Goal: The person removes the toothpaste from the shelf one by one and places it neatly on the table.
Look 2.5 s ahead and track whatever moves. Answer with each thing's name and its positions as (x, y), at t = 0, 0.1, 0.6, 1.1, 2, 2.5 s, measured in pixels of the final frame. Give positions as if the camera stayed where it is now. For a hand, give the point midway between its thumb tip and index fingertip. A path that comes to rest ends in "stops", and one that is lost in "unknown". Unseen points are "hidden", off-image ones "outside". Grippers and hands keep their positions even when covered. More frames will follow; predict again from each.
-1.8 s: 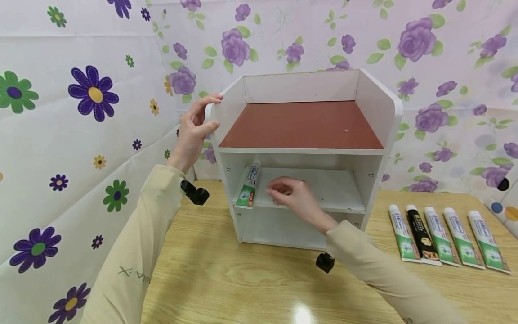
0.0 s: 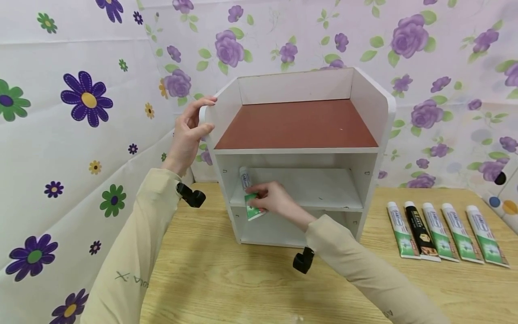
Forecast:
green and white toothpaste tube: (250, 193) (252, 194) (268, 200) (284, 223) (350, 246) (381, 250)
right hand: (245, 197) (247, 198) (271, 204) (293, 225) (356, 240) (387, 242)

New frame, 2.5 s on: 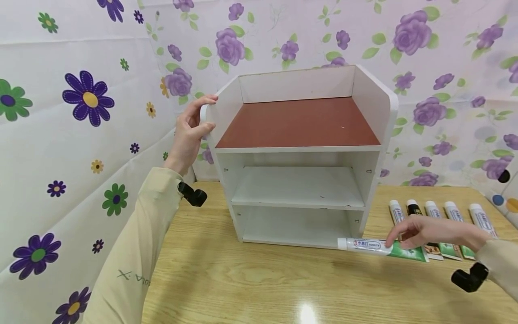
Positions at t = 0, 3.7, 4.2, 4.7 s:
green and white toothpaste tube: (383, 248) (513, 237) stops

